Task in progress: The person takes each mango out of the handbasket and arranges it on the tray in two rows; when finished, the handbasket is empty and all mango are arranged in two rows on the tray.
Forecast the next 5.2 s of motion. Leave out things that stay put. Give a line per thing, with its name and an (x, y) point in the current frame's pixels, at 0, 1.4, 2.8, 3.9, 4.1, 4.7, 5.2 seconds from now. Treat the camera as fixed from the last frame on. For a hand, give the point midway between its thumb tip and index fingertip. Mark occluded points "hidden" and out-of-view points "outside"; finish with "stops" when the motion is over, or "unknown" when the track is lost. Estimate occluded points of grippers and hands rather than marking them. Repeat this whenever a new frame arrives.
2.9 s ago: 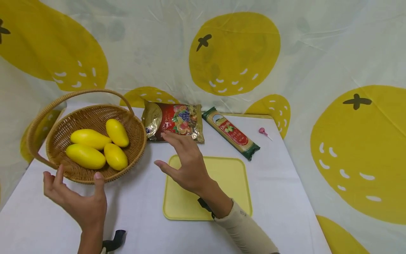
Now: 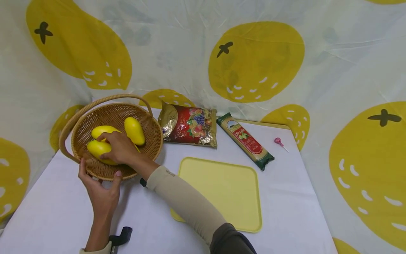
yellow mango: (103, 152) (128, 147) (190, 162) (199, 171) (199, 171) (197, 166) (195, 167)
right hand: (100, 149) (129, 144) (193, 158) (198, 168) (200, 168) (198, 166) (192, 162)

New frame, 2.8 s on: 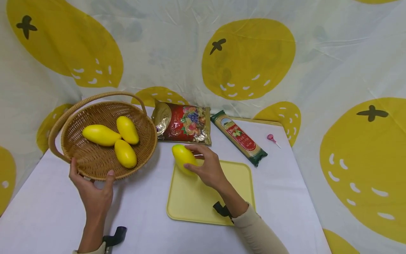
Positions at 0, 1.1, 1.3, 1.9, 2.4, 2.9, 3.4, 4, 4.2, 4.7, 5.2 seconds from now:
yellow mango: (185, 159) (194, 169) (194, 169) (192, 164) (189, 164) (194, 166) stops
right hand: (188, 156) (193, 165) (195, 166) (193, 164) (187, 160) (164, 150) (132, 148) (119, 148) (116, 149) (118, 150) (118, 153)

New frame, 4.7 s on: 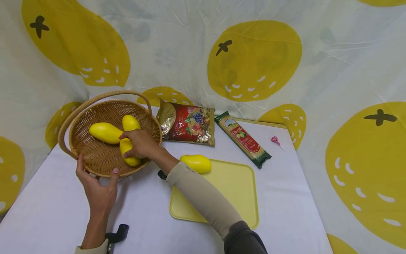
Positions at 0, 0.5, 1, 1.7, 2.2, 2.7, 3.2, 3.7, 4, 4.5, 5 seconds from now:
yellow mango: (129, 152) (128, 153) (125, 154) (121, 145) (131, 140) (150, 141) (167, 144) (186, 148) (199, 150) (216, 154) (232, 160)
right hand: (123, 148) (123, 151) (120, 154) (120, 148) (131, 144) (150, 145) (168, 148) (189, 153) (201, 154) (219, 156) (235, 163)

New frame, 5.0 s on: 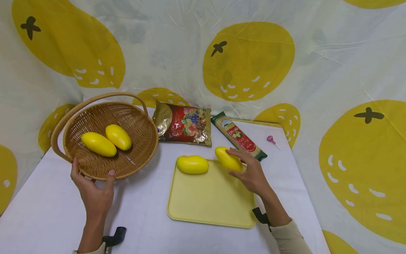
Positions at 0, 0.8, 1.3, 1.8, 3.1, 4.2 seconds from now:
yellow mango: (229, 159) (231, 167) (232, 168) (230, 171) (234, 169) (234, 169)
right hand: (232, 162) (235, 171) (236, 172) (235, 172) (189, 142) (125, 136)

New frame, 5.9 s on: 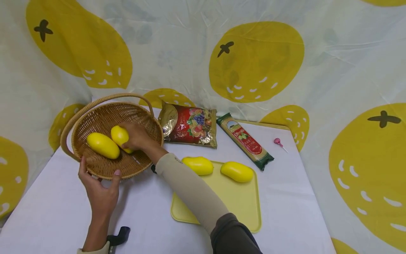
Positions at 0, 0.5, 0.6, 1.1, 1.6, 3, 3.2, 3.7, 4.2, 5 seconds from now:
yellow mango: (122, 138) (123, 140) (124, 139) (123, 139) (127, 139) (168, 158) (174, 164) (186, 179) (193, 188) (191, 191)
right hand: (122, 135) (123, 136) (123, 136) (123, 135) (126, 137) (171, 159) (177, 165) (189, 179) (194, 189) (193, 192)

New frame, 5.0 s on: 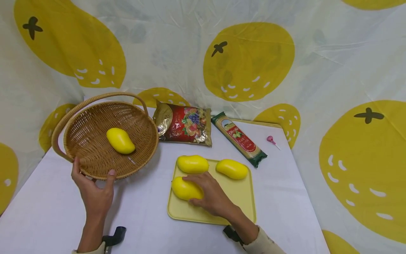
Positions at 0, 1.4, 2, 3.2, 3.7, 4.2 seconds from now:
right hand: (189, 190) (126, 155) (115, 139) (116, 138) (111, 142) (115, 143)

